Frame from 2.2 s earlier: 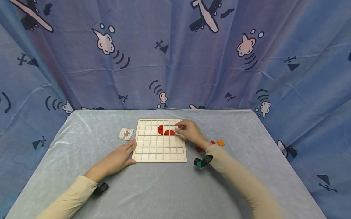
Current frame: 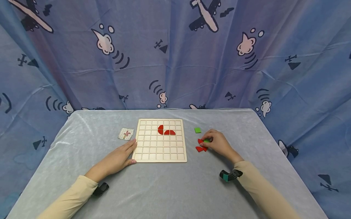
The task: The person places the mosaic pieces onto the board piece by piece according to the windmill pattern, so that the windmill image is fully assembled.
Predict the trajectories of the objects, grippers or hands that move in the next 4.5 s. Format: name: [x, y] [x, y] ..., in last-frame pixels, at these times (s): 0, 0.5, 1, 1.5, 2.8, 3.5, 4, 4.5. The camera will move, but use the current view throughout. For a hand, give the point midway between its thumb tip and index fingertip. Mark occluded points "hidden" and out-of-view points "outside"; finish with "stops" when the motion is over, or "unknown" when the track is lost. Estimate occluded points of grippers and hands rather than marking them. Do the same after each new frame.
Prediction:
red quarter-circle mosaic piece: [201, 141] [198, 141] [198, 140] [193, 139] [168, 139] [160, 138] [155, 138] [154, 137]
right hand: [206, 142] [204, 142] [205, 142] [200, 140] [175, 139] [166, 138] [162, 138] [161, 137]

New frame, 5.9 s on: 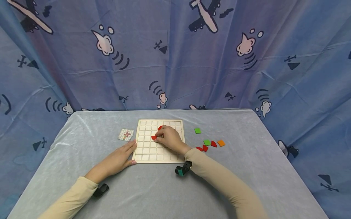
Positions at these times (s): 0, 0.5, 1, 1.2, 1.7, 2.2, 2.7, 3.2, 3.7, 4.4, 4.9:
right hand: [161, 138] [161, 138] [164, 136] [169, 134] [191, 136] [209, 143] [219, 142] [218, 143] [218, 143] [220, 141] [219, 145]

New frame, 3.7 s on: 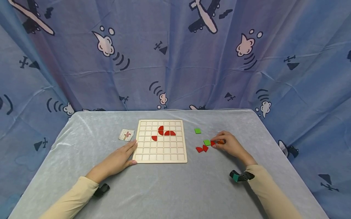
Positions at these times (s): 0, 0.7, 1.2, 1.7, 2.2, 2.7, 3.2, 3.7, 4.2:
red quarter-circle mosaic piece: [213, 143] [216, 146] [215, 144] [215, 144] [214, 142] [204, 139] [190, 137] [177, 137] [169, 137]
right hand: [218, 143] [220, 141] [219, 145] [219, 144] [218, 143] [208, 140] [194, 138] [181, 137] [173, 137]

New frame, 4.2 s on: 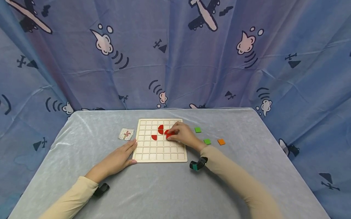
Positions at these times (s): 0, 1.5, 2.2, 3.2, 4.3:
red quarter-circle mosaic piece: [169, 136] [160, 137] stops
right hand: [173, 136] [165, 137] [165, 137] [195, 129] [205, 149]

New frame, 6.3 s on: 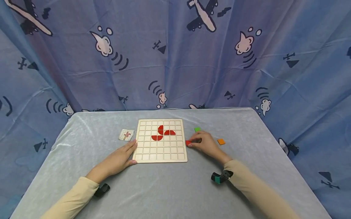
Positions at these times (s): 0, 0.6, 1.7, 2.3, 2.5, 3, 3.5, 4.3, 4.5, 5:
red quarter-circle mosaic piece: [188, 143] [177, 140] [166, 138] stops
right hand: [194, 143] [183, 140] [172, 138] [172, 138] [172, 139] [173, 139] [173, 139] [174, 137] [176, 136] [195, 140]

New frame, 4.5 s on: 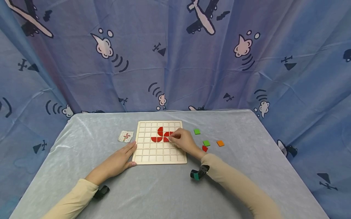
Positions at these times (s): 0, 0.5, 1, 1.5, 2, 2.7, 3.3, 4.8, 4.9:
right hand: [175, 138] [194, 141] [209, 147] [208, 148] stops

